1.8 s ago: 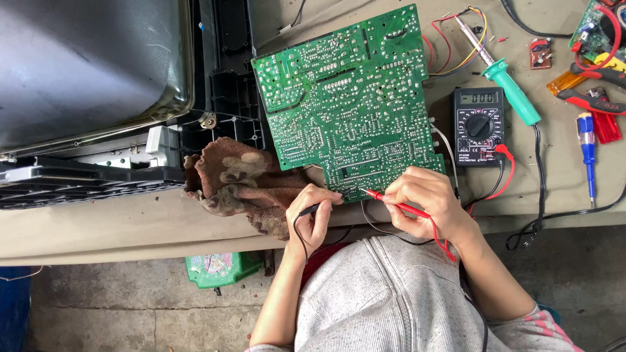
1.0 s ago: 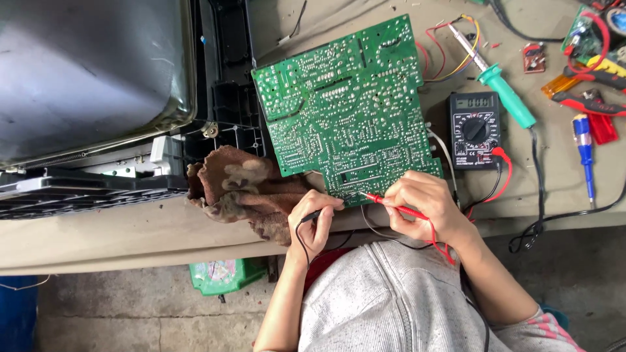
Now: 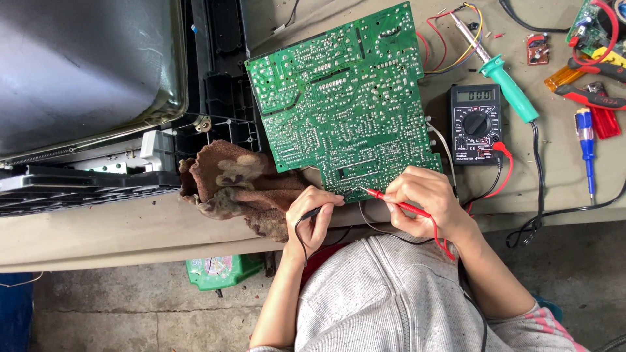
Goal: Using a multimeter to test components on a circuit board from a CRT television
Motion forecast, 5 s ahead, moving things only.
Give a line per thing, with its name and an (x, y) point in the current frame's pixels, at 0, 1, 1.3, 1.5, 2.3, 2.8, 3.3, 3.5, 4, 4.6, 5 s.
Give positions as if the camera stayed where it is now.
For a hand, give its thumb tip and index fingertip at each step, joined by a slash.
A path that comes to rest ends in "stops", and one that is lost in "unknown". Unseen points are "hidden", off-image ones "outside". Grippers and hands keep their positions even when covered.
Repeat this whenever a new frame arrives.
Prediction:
red multimeter probe: (397, 203) (400, 203) (398, 202) (397, 202) (405, 210) (402, 142) (366, 144) (364, 153) (360, 153) (363, 157) (367, 161)
black multimeter probe: (316, 211) (317, 208) (318, 208) (318, 208) (304, 212) (271, 167) (295, 166) (300, 165) stops
left hand: (329, 206)/(342, 199) (331, 203)/(343, 196) (331, 202)/(344, 197) (331, 203)/(343, 196) (319, 207)/(328, 199) (272, 158)/(287, 156) (304, 153)/(310, 149) (306, 155)/(315, 149) stops
right hand: (387, 200)/(393, 207) (391, 202)/(398, 209) (390, 200)/(396, 207) (390, 200)/(397, 207) (388, 212)/(395, 210) (371, 130)/(389, 139) (348, 142)/(360, 139) (350, 149)/(356, 150) (351, 147)/(357, 152) (353, 153)/(359, 158) (355, 158)/(363, 165)

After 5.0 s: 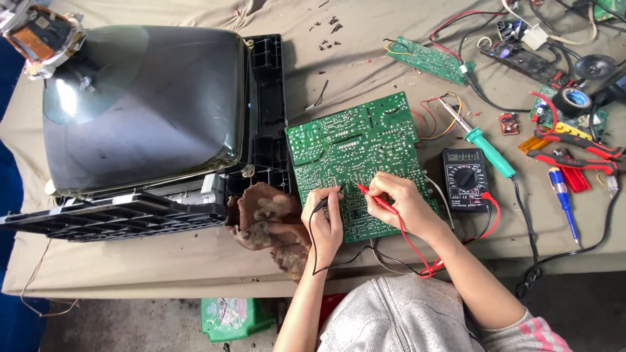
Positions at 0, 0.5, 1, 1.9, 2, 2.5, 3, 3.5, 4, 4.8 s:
red multimeter probe: (377, 198) (376, 200) (375, 195) (372, 196) (372, 196) (379, 196) (378, 195) (377, 197) (398, 197) (424, 228)
black multimeter probe: (326, 199) (325, 201) (325, 199) (325, 202) (323, 202) (332, 205) (335, 203) (336, 203) (320, 212) (320, 239)
left hand: (331, 193)/(339, 189) (330, 194)/(338, 189) (332, 193)/(338, 188) (330, 195)/(338, 191) (329, 195)/(338, 193) (341, 195)/(345, 190) (344, 191)/(350, 185) (344, 192)/(350, 186) (327, 201)/(334, 194) (328, 232)/(333, 227)
right hand: (367, 196)/(374, 201) (367, 196)/(374, 203) (368, 193)/(371, 196) (365, 192)/(369, 199) (367, 195)/(369, 196) (376, 197)/(376, 196) (375, 196)/(377, 196) (376, 195)/(380, 203) (392, 200)/(390, 200) (409, 222)/(421, 229)

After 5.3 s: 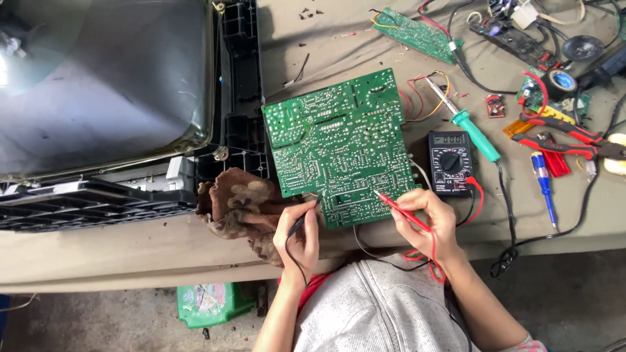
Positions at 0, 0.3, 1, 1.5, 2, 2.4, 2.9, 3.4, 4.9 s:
red multimeter probe: (401, 210) (380, 196) (370, 195) (369, 196) (374, 199) (373, 199) stops
black multimeter probe: (302, 218) (316, 199) (318, 198) (320, 202) (322, 203) (323, 205) (330, 209) (341, 215) (336, 212)
left hand: (309, 210)/(315, 202) (327, 188)/(333, 181) (327, 189)/(334, 185) (329, 191)/(336, 189) (330, 192)/(337, 190) (332, 194)/(337, 191) (338, 196)/(342, 192) (349, 203)/(349, 197) (344, 200)/(345, 197)
right hand: (392, 212)/(401, 210) (371, 193)/(378, 195) (363, 192)/(370, 200) (364, 191)/(371, 202) (367, 197)/(372, 205) stops

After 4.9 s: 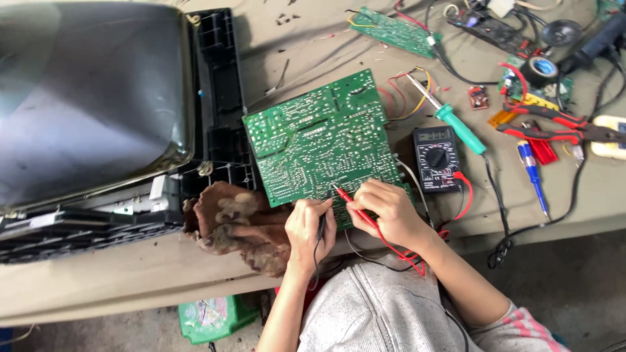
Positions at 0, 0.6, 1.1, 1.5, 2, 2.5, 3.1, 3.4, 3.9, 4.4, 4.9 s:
red multimeter probe: (357, 208) (357, 206) (355, 207) (359, 208) (363, 203) (360, 201) stops
black multimeter probe: (323, 221) (324, 220) (323, 222) (318, 224) (309, 223) (300, 218) (305, 215) stops
left hand: (329, 208)/(330, 205) (330, 208)/(332, 207) (329, 209)/(330, 205) (326, 210)/(329, 207) (317, 209)/(318, 211) (307, 205)/(309, 209) (314, 203)/(319, 200) (313, 200)/(319, 199) (313, 201)/(318, 203) (316, 203)/(321, 200) (319, 204)/(321, 204)
right hand: (351, 204)/(357, 210) (354, 204)/(359, 211) (351, 204)/(357, 212) (350, 207)/(353, 210) (355, 204)/(358, 203) (356, 204)/(359, 201) (353, 197)/(356, 197) (353, 197)/(357, 199) stops

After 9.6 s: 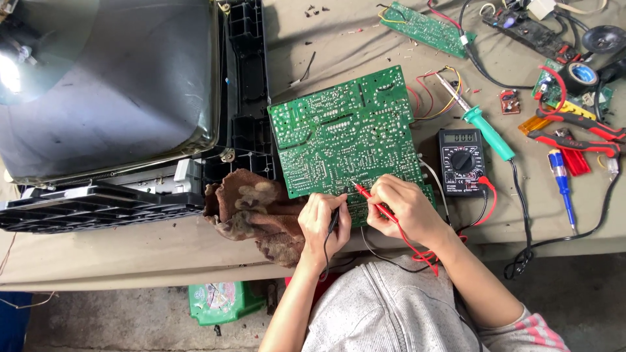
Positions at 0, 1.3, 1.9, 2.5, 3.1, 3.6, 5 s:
red multimeter probe: (375, 201) (362, 203) (363, 204) (363, 205) (366, 204) stops
black multimeter probe: (335, 214) (315, 213) (316, 215) (317, 216) (320, 216) stops
left hand: (343, 202)/(345, 202) (319, 199)/(325, 204) (323, 202)/(328, 201) (323, 203)/(327, 206) (328, 203)/(329, 208) (329, 202)/(329, 209) (331, 198)/(333, 204)
right hand: (375, 199)/(378, 209) (360, 203)/(362, 207) (361, 202)/(366, 210) (361, 202)/(365, 210) (362, 203)/(365, 209) (363, 203)/(366, 208) (365, 199)/(368, 206)

